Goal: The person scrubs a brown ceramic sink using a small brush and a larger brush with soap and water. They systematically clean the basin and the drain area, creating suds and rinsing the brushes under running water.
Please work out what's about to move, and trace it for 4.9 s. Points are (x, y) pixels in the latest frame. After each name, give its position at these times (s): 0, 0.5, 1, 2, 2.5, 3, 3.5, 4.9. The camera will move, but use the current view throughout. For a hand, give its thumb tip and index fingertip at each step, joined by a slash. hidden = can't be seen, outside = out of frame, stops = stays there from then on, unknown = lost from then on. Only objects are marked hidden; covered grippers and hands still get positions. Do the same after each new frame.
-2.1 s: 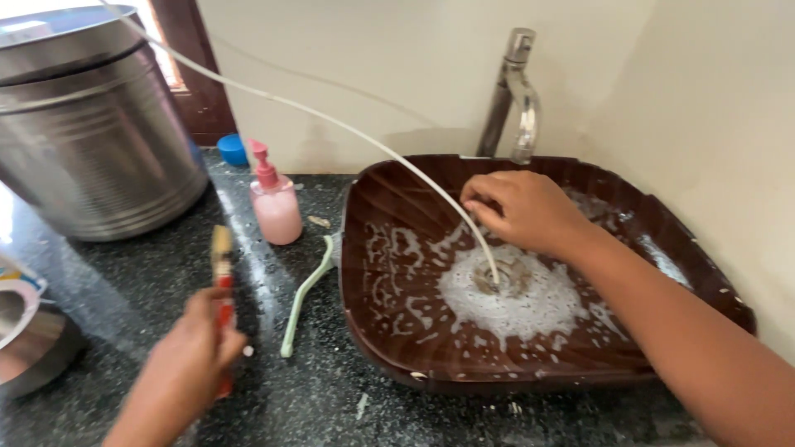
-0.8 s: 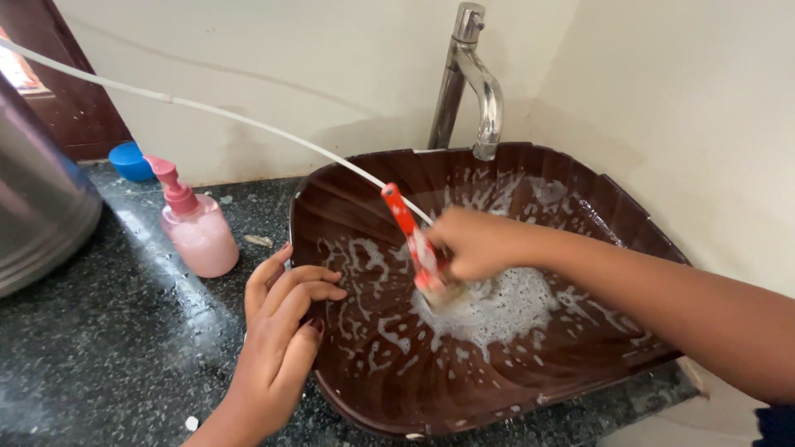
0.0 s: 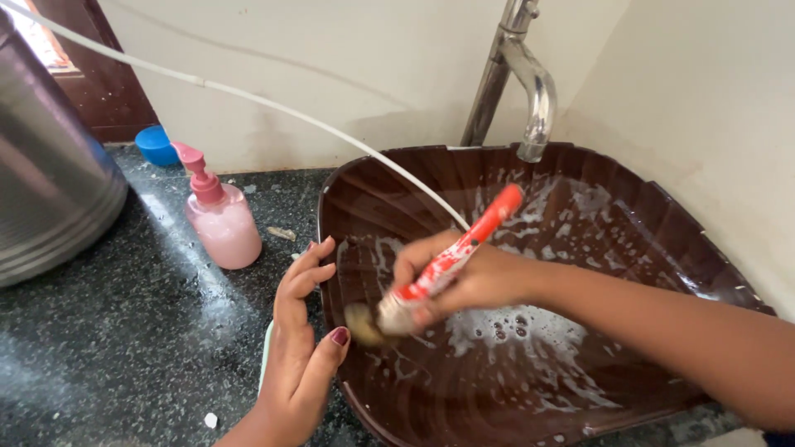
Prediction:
red-handled paintbrush: (437, 272) (434, 287) (454, 322) (446, 230) (442, 270) (478, 327) (436, 257) (439, 221)
left hand: (338, 331)/(328, 267) (344, 328)/(338, 270) (345, 330)/(332, 257) (346, 329)/(349, 277) (343, 328)/(358, 300) (340, 331)/(353, 307) (341, 329)/(348, 316) (339, 325)/(353, 307)
right hand: (416, 326)/(406, 302) (423, 329)/(390, 312) (450, 371)/(408, 359) (413, 251)/(395, 223) (447, 305)/(417, 292) (511, 380)/(470, 376) (460, 275)/(451, 281) (414, 226)/(405, 206)

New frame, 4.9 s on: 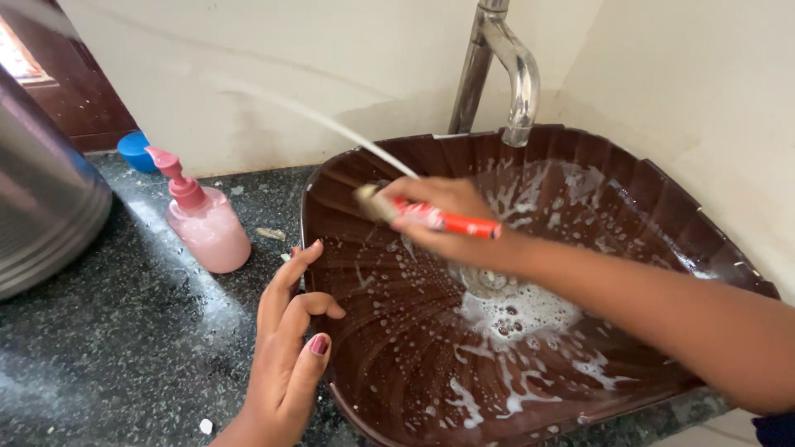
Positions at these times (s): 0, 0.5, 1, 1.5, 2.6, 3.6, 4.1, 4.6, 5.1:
red-handled paintbrush: (422, 216) (399, 213) (396, 234) (411, 165) (401, 183) (547, 212) (577, 209) (563, 234) (567, 196)
left hand: (320, 333)/(336, 311) (320, 338)/(337, 309) (322, 345)/(336, 323) (320, 343)/(335, 324) (325, 340)/(339, 322) (321, 342)/(337, 318) (319, 334)/(330, 321) stops
right hand: (398, 222)/(387, 202) (371, 225)/(356, 199) (357, 249)/(341, 244) (372, 165)/(357, 139) (402, 197)/(381, 187) (528, 258)/(515, 242) (565, 237)/(559, 223) (554, 251)/(551, 239) (561, 204)/(554, 199)

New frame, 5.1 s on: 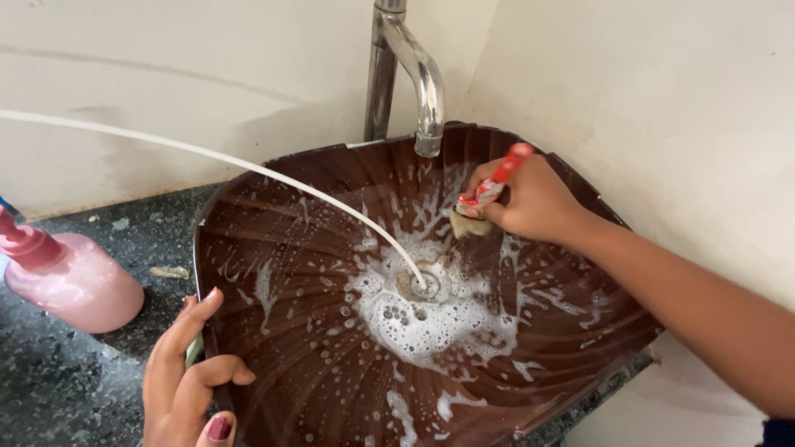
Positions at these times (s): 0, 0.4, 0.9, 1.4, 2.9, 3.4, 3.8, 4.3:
red-handled paintbrush: (484, 195) (480, 201) (418, 231) (464, 168) (483, 240) (488, 270) (483, 260) (466, 228)
left hand: (216, 387)/(238, 367) (216, 373)/(238, 365) (238, 368)/(233, 371) (246, 367)/(233, 375) (494, 236)/(487, 224) (466, 270)/(489, 256) (474, 259)/(483, 256) (463, 226)/(476, 224)
right hand: (480, 203)/(473, 198) (464, 220)/(461, 212) (418, 246)/(401, 245) (458, 175)/(446, 176) (458, 152)/(459, 139) (467, 144)/(454, 138) (463, 153)/(456, 138) (461, 158)/(453, 141)

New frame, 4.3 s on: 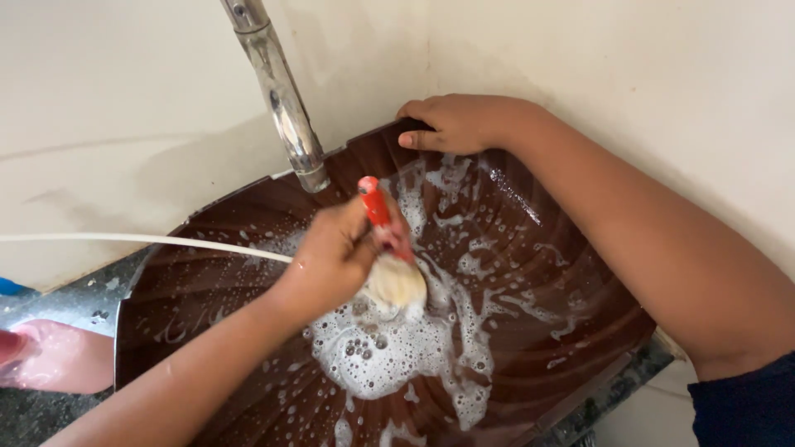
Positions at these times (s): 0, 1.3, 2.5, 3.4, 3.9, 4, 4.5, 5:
red-handled paintbrush: (389, 242) (295, 308) (216, 360) (199, 339) (231, 314) (240, 378) (261, 373) (344, 391)
left hand: (389, 238)/(397, 236) (283, 316)/(301, 318) (209, 339)/(215, 333) (185, 347)/(191, 328) (209, 357)/(228, 305) (227, 375)/(250, 358) (253, 377)/(266, 366) (304, 384)/(332, 385)

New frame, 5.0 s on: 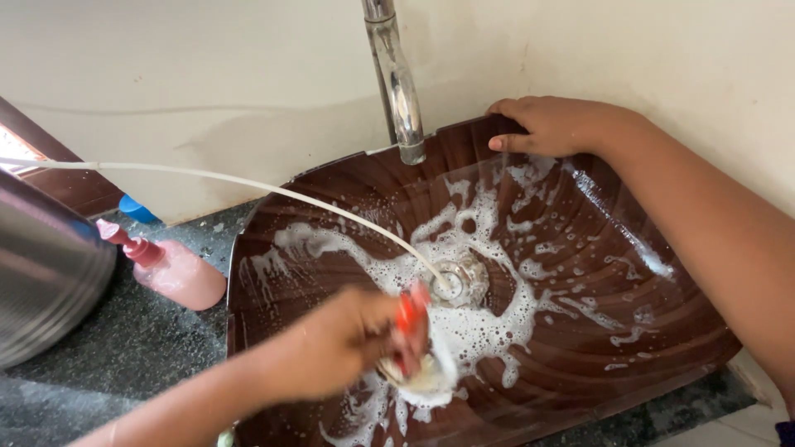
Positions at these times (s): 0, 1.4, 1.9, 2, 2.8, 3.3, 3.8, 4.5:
red-handled paintbrush: (411, 345) (496, 271) (532, 273) (475, 199) (476, 245) (465, 254) (445, 225) (579, 269)
left hand: (377, 332)/(401, 337) (484, 272)/(509, 280) (508, 271)/(559, 284) (474, 234)/(516, 226) (447, 278)/(472, 257) (391, 273)/(451, 235) (382, 252)/(420, 205) (509, 278)/(532, 245)
right hand: (493, 145)/(494, 107) (491, 145)/(491, 114) (489, 147)/(489, 114) (489, 146)/(488, 114) (493, 142)/(490, 115) (492, 145)/(490, 114) (488, 145)/(488, 107) (518, 53)/(512, 55)

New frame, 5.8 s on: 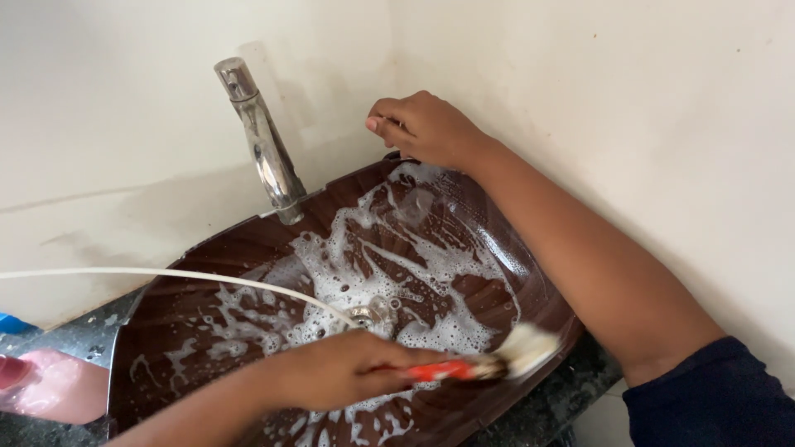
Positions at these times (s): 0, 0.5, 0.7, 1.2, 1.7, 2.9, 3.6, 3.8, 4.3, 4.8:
red-handled paintbrush: (466, 369) (486, 355) (384, 353) (401, 266) (369, 232) (426, 277) (280, 250) (355, 221) (279, 269) (295, 276)
left hand: (406, 380)/(439, 366) (423, 371)/(455, 360) (324, 359)/(364, 357) (351, 311)/(372, 274) (344, 276)/(359, 236) (406, 298)/(394, 315) (267, 316)/(270, 282) (333, 269)/(350, 222) (277, 340)/(274, 281) (295, 354)/(288, 322)
right hand: (369, 121)/(375, 135) (368, 128)/(376, 140) (365, 135)/(380, 149) (369, 137)/(385, 152) (366, 146)/(386, 159) (368, 140)/(386, 153) (366, 150)/(381, 159) (366, 151)/(380, 159) (368, 161)/(378, 161) (285, 293)/(312, 338)

